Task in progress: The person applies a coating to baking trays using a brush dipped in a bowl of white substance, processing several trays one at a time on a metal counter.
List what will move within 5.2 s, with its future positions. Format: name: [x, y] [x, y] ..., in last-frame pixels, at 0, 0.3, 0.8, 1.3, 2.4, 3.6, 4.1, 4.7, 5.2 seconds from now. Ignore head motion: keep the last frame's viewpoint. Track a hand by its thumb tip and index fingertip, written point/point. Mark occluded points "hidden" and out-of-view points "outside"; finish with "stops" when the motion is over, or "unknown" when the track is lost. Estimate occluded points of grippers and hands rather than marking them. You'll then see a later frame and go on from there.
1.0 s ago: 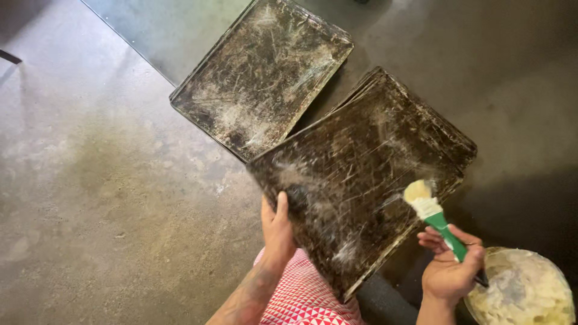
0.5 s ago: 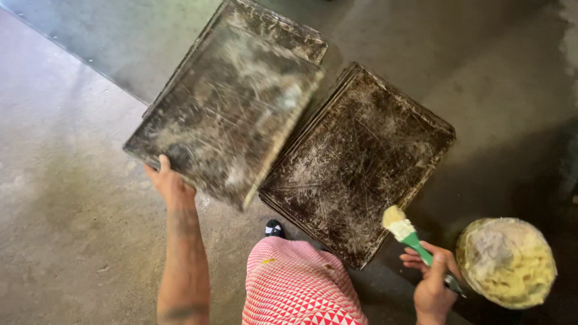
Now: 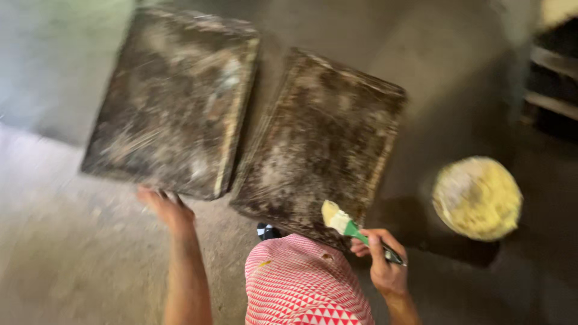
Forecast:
green-handled pastry brush: [353, 230] [373, 237] [485, 198] [430, 162] [378, 136] [315, 89] [367, 137] [380, 222] [383, 219]
dark scratched baking tray: [321, 149] [321, 149] [330, 160] [335, 158] [326, 163] [330, 156] [326, 157] [327, 156] [333, 165]
left hand: [146, 191]/[146, 193] [261, 210]/[234, 208] [277, 221]/[252, 216] [305, 234]/[279, 220] [302, 237]/[270, 227] [310, 237]/[278, 227] [310, 237]/[278, 225] [275, 218]/[241, 207] [254, 202]/[254, 211]
right hand: [373, 235]/[361, 234] [394, 243]/[382, 239] [491, 198]/[486, 200] [439, 170]/[438, 166] [370, 142]/[370, 142] [306, 112]/[308, 108] [358, 147]/[361, 147] [390, 215]/[377, 221] [400, 215]/[384, 216]

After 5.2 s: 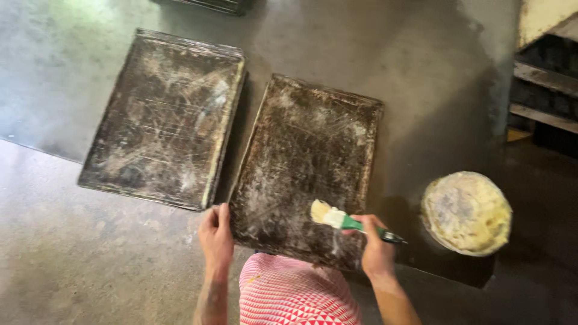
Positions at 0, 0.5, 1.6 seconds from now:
green-handled pastry brush: [350, 223] [332, 219] [456, 223]
dark scratched baking tray: [306, 172] [226, 159] [178, 126]
left hand: [226, 207]/[227, 216] [149, 206]/[138, 205] [259, 245]/[242, 236]
right hand: [366, 218]/[352, 219] [362, 225]/[340, 217] [465, 218]/[460, 220]

